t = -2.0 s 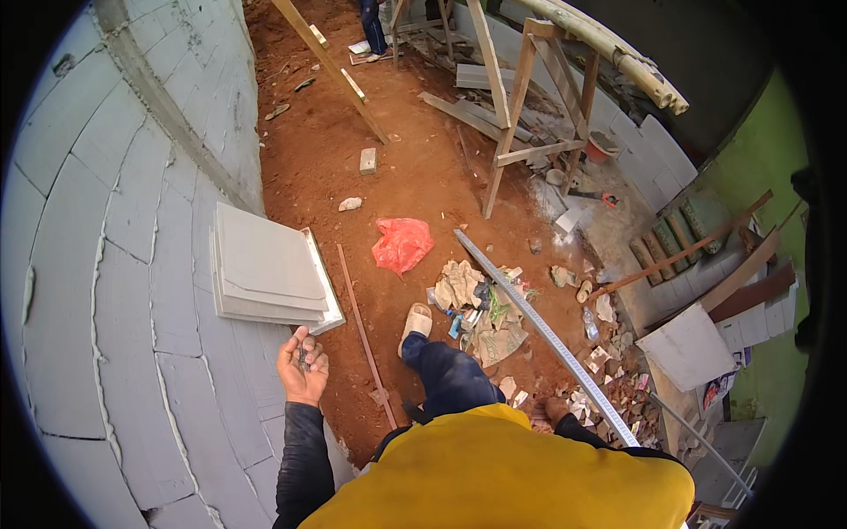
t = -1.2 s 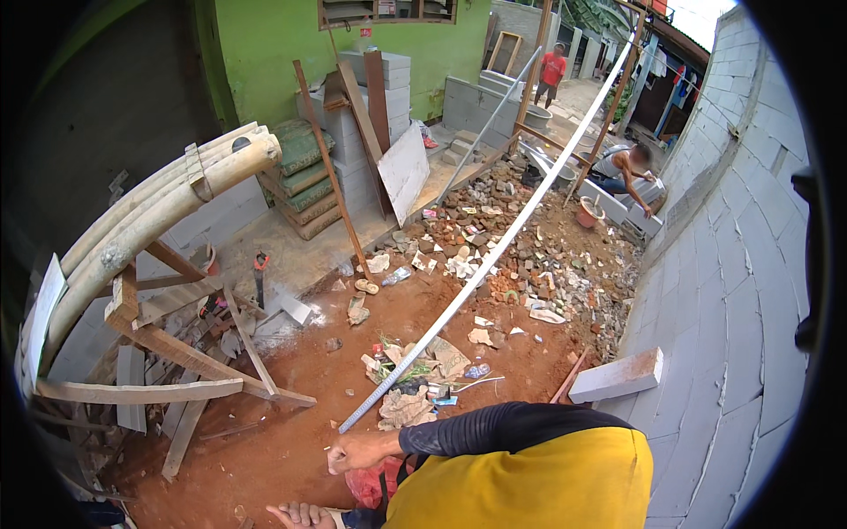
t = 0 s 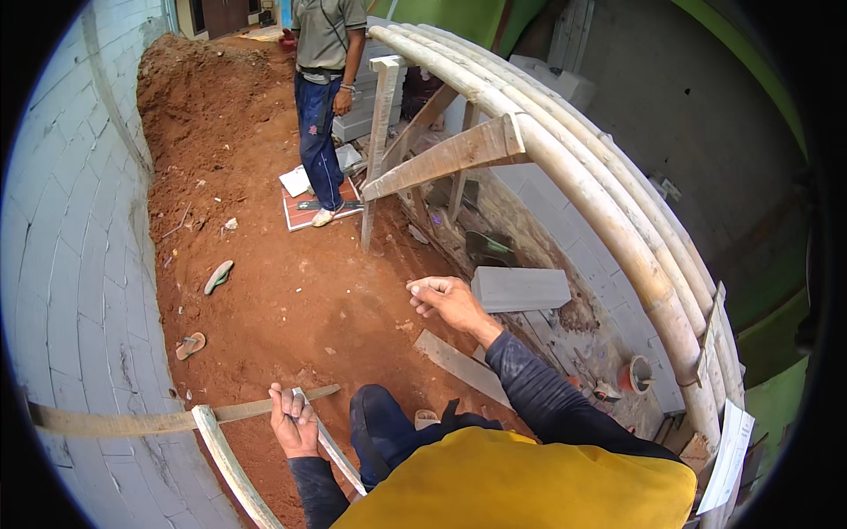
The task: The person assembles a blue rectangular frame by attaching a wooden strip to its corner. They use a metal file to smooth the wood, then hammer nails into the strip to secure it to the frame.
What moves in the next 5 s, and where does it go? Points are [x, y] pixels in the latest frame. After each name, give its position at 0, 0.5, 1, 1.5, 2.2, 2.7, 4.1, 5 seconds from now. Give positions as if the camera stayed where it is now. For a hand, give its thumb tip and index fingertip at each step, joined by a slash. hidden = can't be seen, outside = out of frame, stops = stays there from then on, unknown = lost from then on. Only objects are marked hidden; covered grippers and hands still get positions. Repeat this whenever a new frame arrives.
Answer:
left hand: [266, 393]/[274, 386] [160, 235]/[172, 236] [169, 159]/[173, 157] [209, 86]/[212, 85] [206, 91]/[204, 93] [230, 76]/[232, 75] [251, 29]/[252, 30] [273, 29]/[273, 29]
right hand: [414, 289]/[408, 292] [341, 226]/[346, 235] [296, 181]/[301, 186] outside [263, 27]/[268, 30] [266, 34]/[270, 35] [299, 2]/[298, 5] [301, 1]/[301, 4]

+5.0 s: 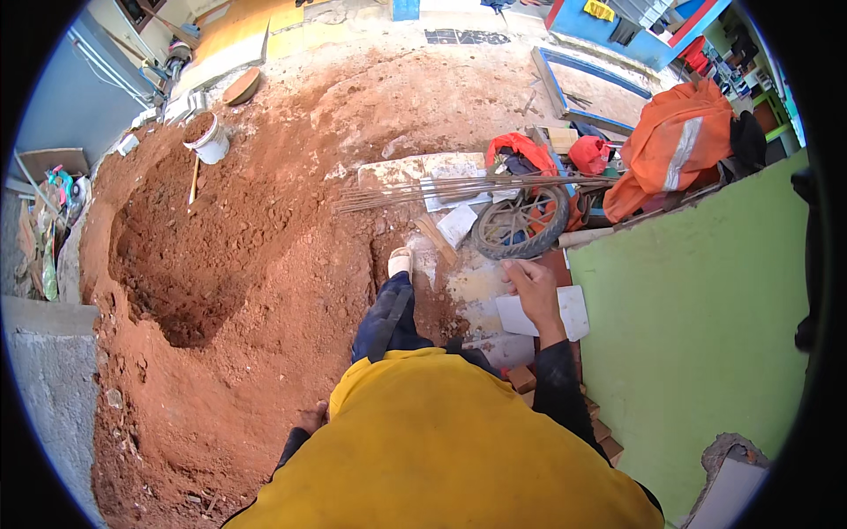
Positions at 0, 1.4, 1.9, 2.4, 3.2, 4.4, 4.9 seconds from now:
left hand: [327, 399]/[328, 417] [383, 57]/[374, 61] outside [501, 12]/[493, 9] [562, 15]/[558, 11] [626, 64]/[627, 67] [603, 61]/[601, 63]
right hand: [508, 264]/[504, 272] [541, 116]/[534, 118] [485, 96]/[479, 95] [564, 37]/[559, 40] [560, 53]/[555, 52] [623, 77]/[628, 81] [595, 71]/[600, 74]

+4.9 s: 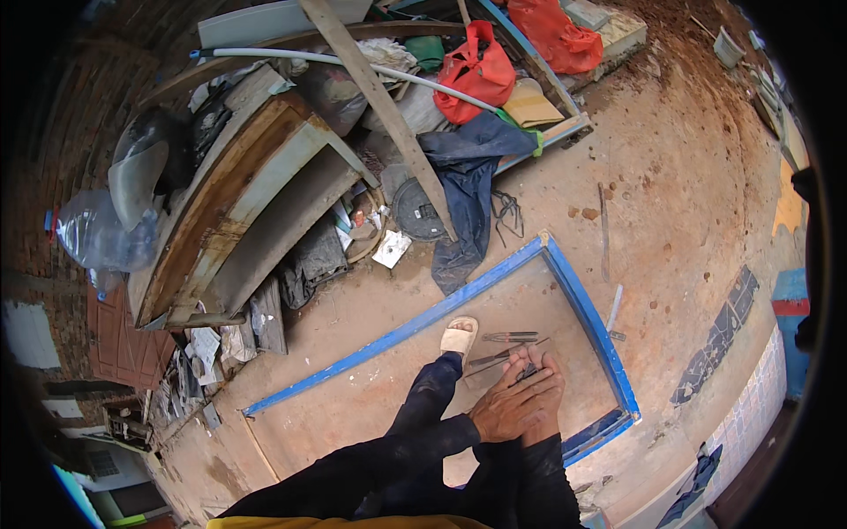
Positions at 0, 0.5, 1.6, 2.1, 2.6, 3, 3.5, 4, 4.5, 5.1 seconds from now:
bunch of nails: [528, 372] [537, 320] [550, 317] stops
light brown wooden board: [482, 376] [482, 376] [505, 372] [509, 329] [485, 283] [490, 273] [505, 276] [516, 275] [512, 274] [524, 279]
long rusty machete: [603, 231] [603, 231] [603, 231] [603, 231] [607, 232] [606, 235] [676, 312] [578, 392] [566, 367] [594, 321]
left hand: [543, 415]/[557, 386] [534, 310]/[545, 282] [519, 295]/[525, 272] [530, 322]/[530, 308] [490, 293]/[489, 280] [489, 285]/[479, 273] [502, 270]/[496, 255] [516, 265]/[511, 247] [508, 269]/[502, 255] [518, 277]/[511, 265]
right hand: [548, 362]/[531, 354] [543, 307]/[534, 309] [543, 350]/[554, 350] [568, 303]/[563, 296] [606, 268]/[613, 269] [611, 260]/[617, 249] [721, 342]/[721, 317] [643, 369]/[631, 363] [537, 391]/[541, 372] [566, 362]/[573, 342]

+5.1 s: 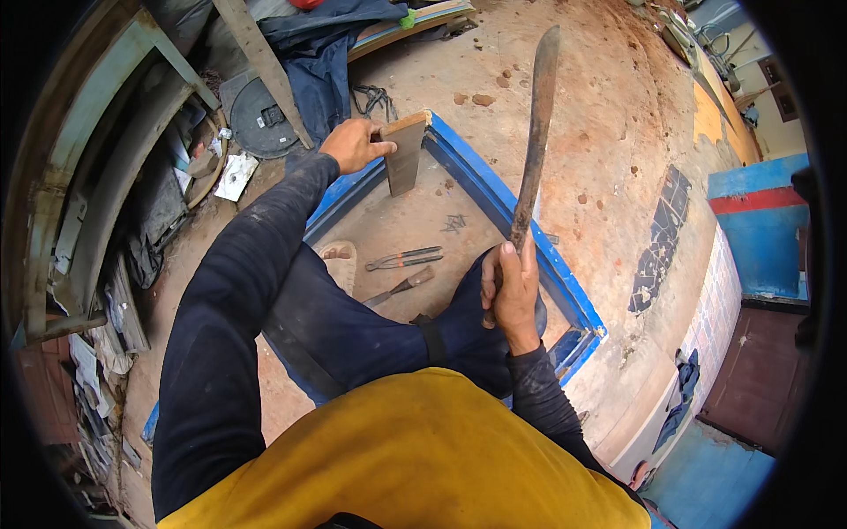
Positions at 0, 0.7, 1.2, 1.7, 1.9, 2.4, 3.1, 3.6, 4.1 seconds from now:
light brown wooden board: [405, 152] [418, 164] [436, 160] [419, 171] [421, 168] [440, 150] [364, 115] [319, 153] [406, 167]
long rusty machete: [532, 175] [434, 143] [441, 138] [432, 151] [445, 144] [490, 176] [517, 150] [492, 271] [492, 305]
left hand: [394, 149]/[383, 139] [414, 163]/[406, 151] [427, 155]/[405, 147] [420, 169]/[393, 164] [423, 166]/[396, 161] [430, 167]/[404, 147] [354, 67]/[378, 82] [333, 158]/[318, 153] [417, 175]/[421, 150]
right hand: [505, 247]/[504, 219] [448, 198]/[449, 208] [462, 192]/[459, 208] [454, 195]/[462, 213] [461, 196]/[466, 212] [497, 197]/[468, 221] [513, 171]/[495, 185] [522, 310]/[534, 315] [494, 345]/[503, 352]

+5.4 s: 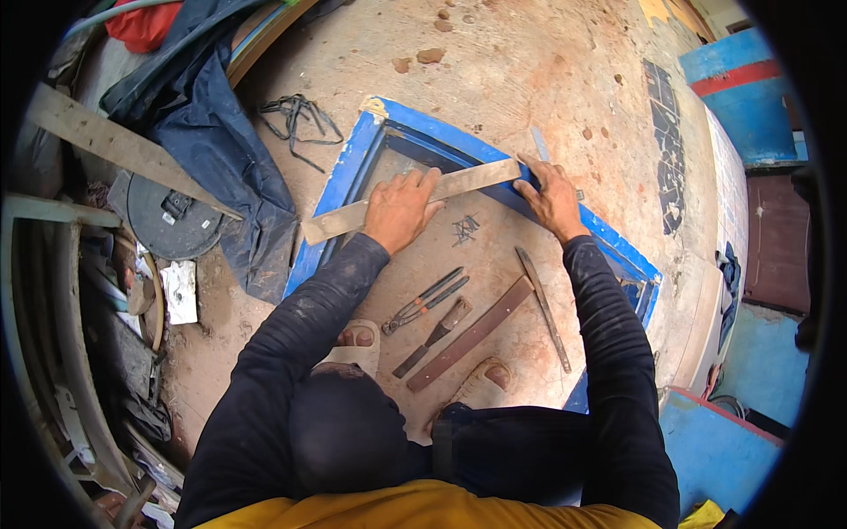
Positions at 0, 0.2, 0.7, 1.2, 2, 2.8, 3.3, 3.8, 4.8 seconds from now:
light brown wooden board: [410, 198] [411, 197] [411, 201] [412, 196] [412, 194] [413, 196] [343, 247] [236, 374] [193, 358]
long rusty machete: [544, 308] [544, 308] [544, 308] [544, 308] [544, 308] [544, 308] [548, 297] [590, 292] [607, 146]
left hand: [439, 204]/[434, 172] [435, 206]/[430, 175] [433, 207]/[428, 174] [442, 199]/[427, 167] [448, 199]/[436, 166] [445, 200]/[429, 176] [378, 242]/[368, 223] [255, 350]/[239, 343] [218, 328]/[197, 325]
right hand: [519, 182]/[523, 162] [515, 184]/[519, 165] [511, 181]/[515, 165] [511, 176]/[515, 162] [515, 166]/[519, 148] [561, 312]/[570, 297] [561, 335]/[569, 331] [597, 340]/[601, 332] [605, 224]/[583, 214]

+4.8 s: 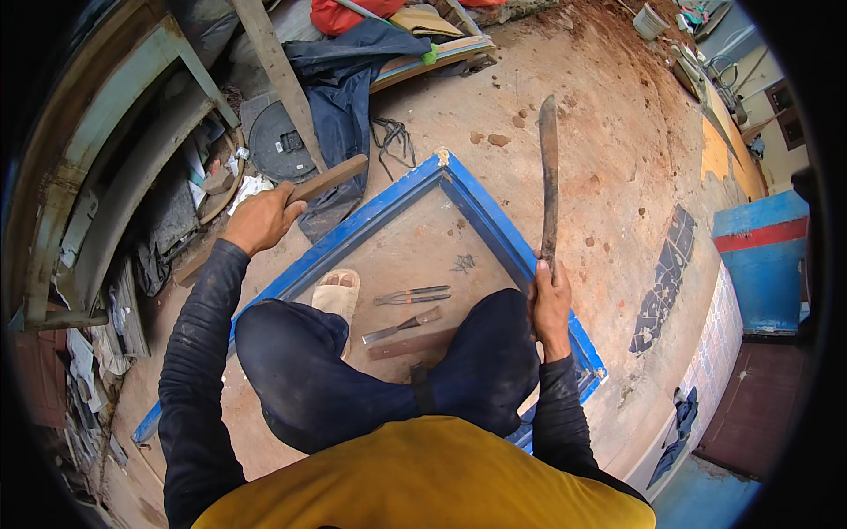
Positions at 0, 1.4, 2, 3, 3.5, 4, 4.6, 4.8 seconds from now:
light brown wooden board: [271, 214] [347, 185] [349, 186] [244, 383] [316, 379] [287, 399] [261, 446] [273, 449]
long rusty machete: [549, 212] [430, 177] [450, 154] [487, 283] [457, 286] [401, 244] [252, 368] [261, 385]
reddish-brown wooden strip: [417, 344] [417, 344] [417, 344] [417, 344] [417, 344] [305, 393] [225, 449] [225, 449]
left hand: [302, 206]/[285, 202] [383, 179]/[378, 179] [389, 183]/[381, 182] [261, 385]/[250, 384] [331, 381]/[331, 360] [295, 397]/[293, 387] [265, 433]/[260, 427] [276, 435]/[271, 433]
right hand: [539, 262]/[532, 258] [444, 211]/[454, 213] [454, 202]/[459, 209] [478, 325]/[484, 322] [452, 328]/[456, 319] [428, 295]/[435, 280] [280, 375]/[287, 363] [297, 391]/[294, 375]

